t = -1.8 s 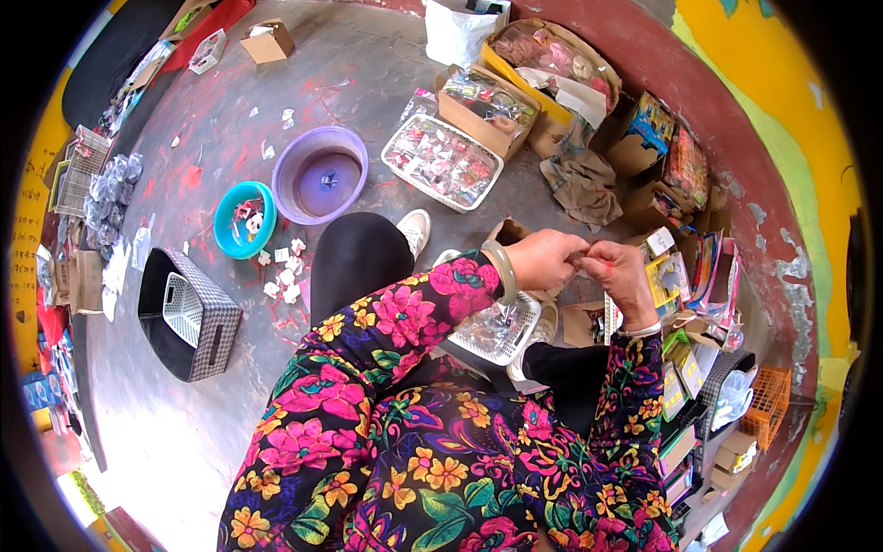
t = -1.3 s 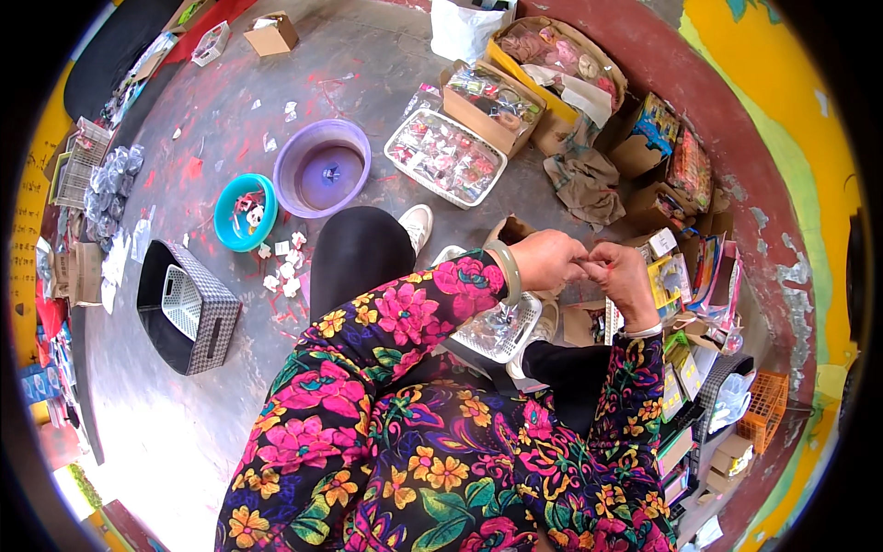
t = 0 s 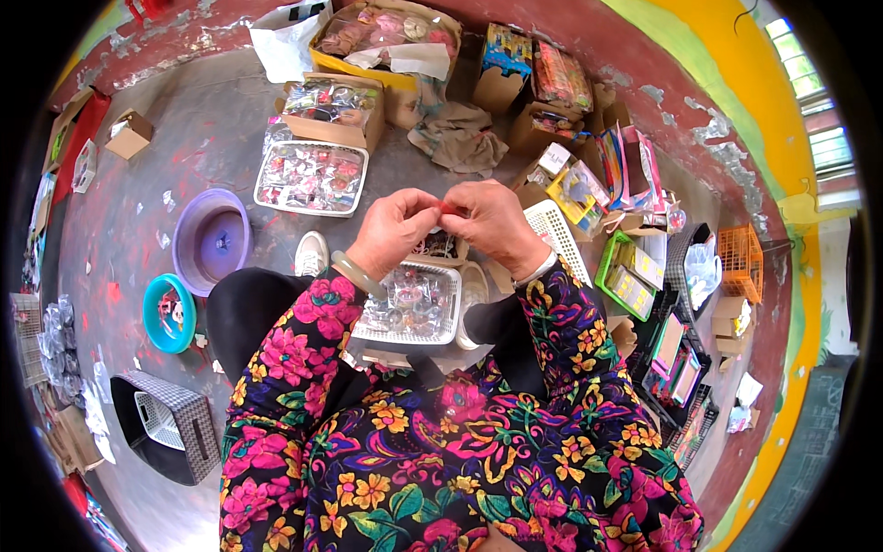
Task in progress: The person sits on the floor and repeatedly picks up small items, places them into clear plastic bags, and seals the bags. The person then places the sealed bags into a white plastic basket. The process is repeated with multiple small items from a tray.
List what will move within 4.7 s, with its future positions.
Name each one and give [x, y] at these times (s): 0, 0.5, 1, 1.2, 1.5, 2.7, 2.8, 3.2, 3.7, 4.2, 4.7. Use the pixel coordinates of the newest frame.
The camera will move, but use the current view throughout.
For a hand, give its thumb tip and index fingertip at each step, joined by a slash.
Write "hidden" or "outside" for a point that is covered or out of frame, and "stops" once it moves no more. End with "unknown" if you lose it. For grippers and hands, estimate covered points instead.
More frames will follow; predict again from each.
small clear plastic bag with red strip: [444, 215] [423, 211] [409, 192] [402, 189] [395, 193] [412, 191] [419, 215] [433, 236] [439, 237] [427, 228] [426, 223]
cartoon charm keychain with gold bell: hidden hidden hidden hidden hidden [444, 218] [444, 219] [437, 203] [441, 206] [428, 199] [418, 179]
left hand: [433, 214]/[437, 208] [414, 206]/[418, 203] [392, 188]/[402, 186] [385, 181]/[398, 180] [372, 188]/[386, 183] [393, 188]/[401, 192] [401, 207]/[408, 209] [427, 227]/[437, 218] [422, 223]/[436, 218] [412, 218]/[428, 214] [409, 209]/[426, 202]
right hand: [444, 216]/[450, 212] [429, 207]/[430, 203] [438, 183]/[436, 185] [422, 224]/[420, 224] [412, 238]/[411, 243] [448, 186]/[446, 187] [452, 184]/[449, 185] [446, 173]/[440, 177] [442, 193]/[437, 194] [443, 210]/[433, 211] [424, 222]/[415, 227]

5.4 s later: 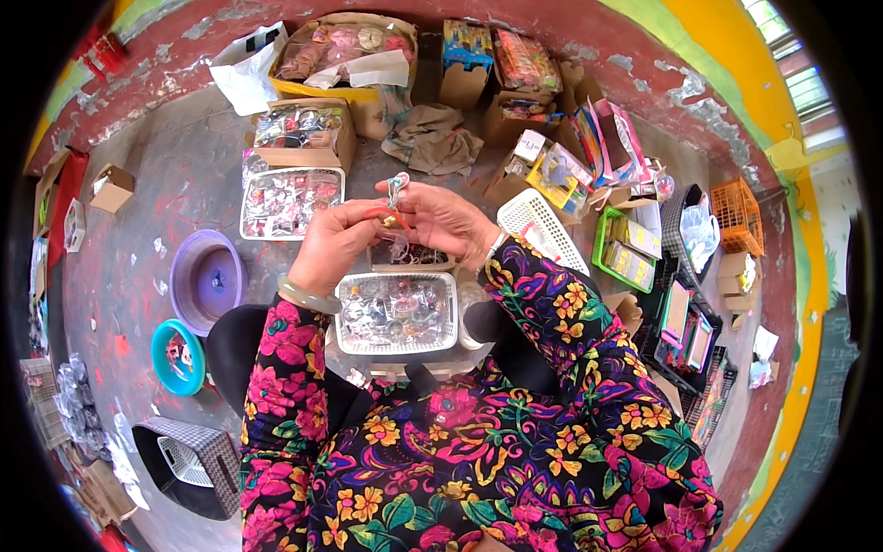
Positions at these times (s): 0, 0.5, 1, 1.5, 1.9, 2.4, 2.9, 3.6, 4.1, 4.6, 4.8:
small clear plastic bag with red strip: [390, 235] [397, 241] [417, 243] [405, 241] [417, 248] [419, 272] [414, 246] [401, 241] [399, 236] [404, 229] [402, 227]
cartoon charm keychain with gold bell: [395, 197] [420, 183] [406, 185] [399, 188] [396, 203] [397, 229] [409, 184] [400, 220] [403, 220] [407, 212] [402, 212]
left hand: [378, 224]/[393, 216] [383, 231]/[397, 226] [396, 232]/[412, 226] [389, 222]/[402, 213] [401, 242]/[415, 234] [406, 264]/[414, 265] [399, 240]/[409, 236] [399, 228]/[403, 227] [394, 220]/[404, 224] [392, 214]/[407, 214] [382, 209]/[399, 212]
right hand: [402, 197]/[385, 193] [417, 177]/[412, 189] [411, 170]/[396, 179] [406, 188]/[397, 193] [399, 204]/[395, 217] [402, 227]/[403, 240] [421, 181]/[408, 184] [408, 220]/[397, 212] [417, 222]/[407, 217] [410, 206]/[412, 201] [411, 204]/[410, 199]

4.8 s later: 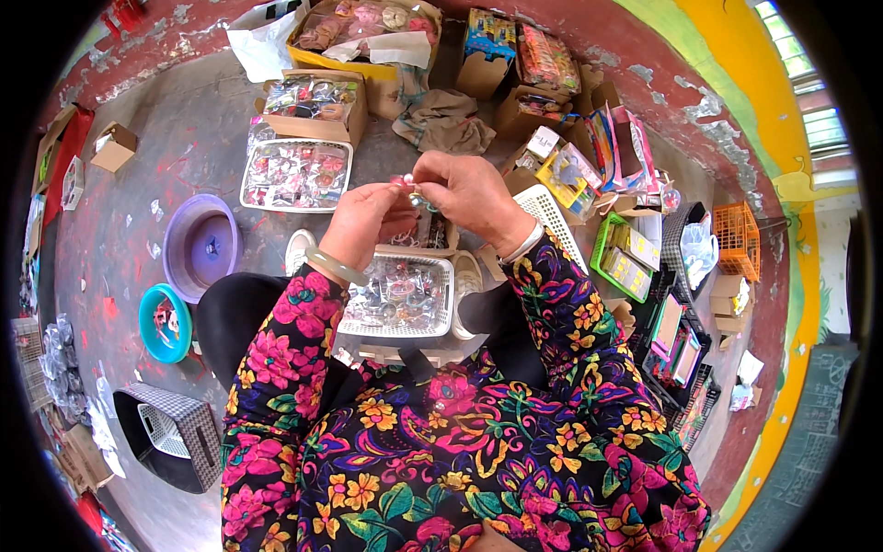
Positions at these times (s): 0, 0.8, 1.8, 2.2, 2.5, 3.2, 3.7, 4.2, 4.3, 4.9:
small clear plastic bag with red strip: [411, 207] [410, 207] [403, 187] [408, 195] [408, 196] [409, 203] [410, 206] stops
left hand: [393, 187]/[410, 191] [399, 191]/[415, 194] [373, 174]/[391, 170] [405, 189]/[412, 181] [403, 193]/[407, 182] [396, 180]/[410, 186] [401, 179]/[414, 189] stops
right hand: [424, 184]/[423, 179] [428, 205]/[412, 204] [433, 174]/[429, 169] [432, 171]/[430, 166] [432, 175]/[426, 171] [430, 180]/[423, 177] [426, 188]/[420, 182] [428, 189]/[424, 183] [426, 192]/[423, 186] [435, 187]/[429, 183]

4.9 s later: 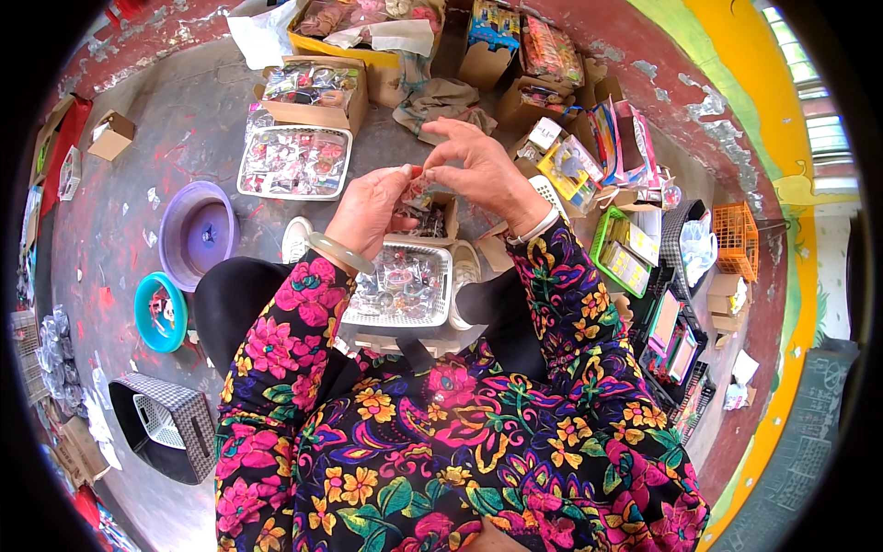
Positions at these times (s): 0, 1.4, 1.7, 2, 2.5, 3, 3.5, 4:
small clear plastic bag with red strip: [417, 193] [398, 182] [411, 165] [409, 165] [402, 172] [406, 164] [395, 153] [404, 129]
cartoon charm keychain with gold bell: [418, 193] [391, 186] [413, 175] [413, 176] [409, 183] [405, 175] [397, 164] [399, 140]
left hand: [406, 167]/[420, 174] [378, 154]/[399, 156] [402, 161]/[414, 161] [401, 165]/[407, 166] [400, 164]/[405, 163] [392, 154]/[403, 153] [375, 143]/[387, 142] [397, 163]/[389, 160]
right hand: [436, 174]/[430, 170] [409, 179]/[415, 175] [425, 152]/[425, 158] [429, 147]/[425, 156] [421, 149]/[418, 151] [428, 145]/[423, 148] [421, 158]/[417, 164] [422, 147]/[414, 149]

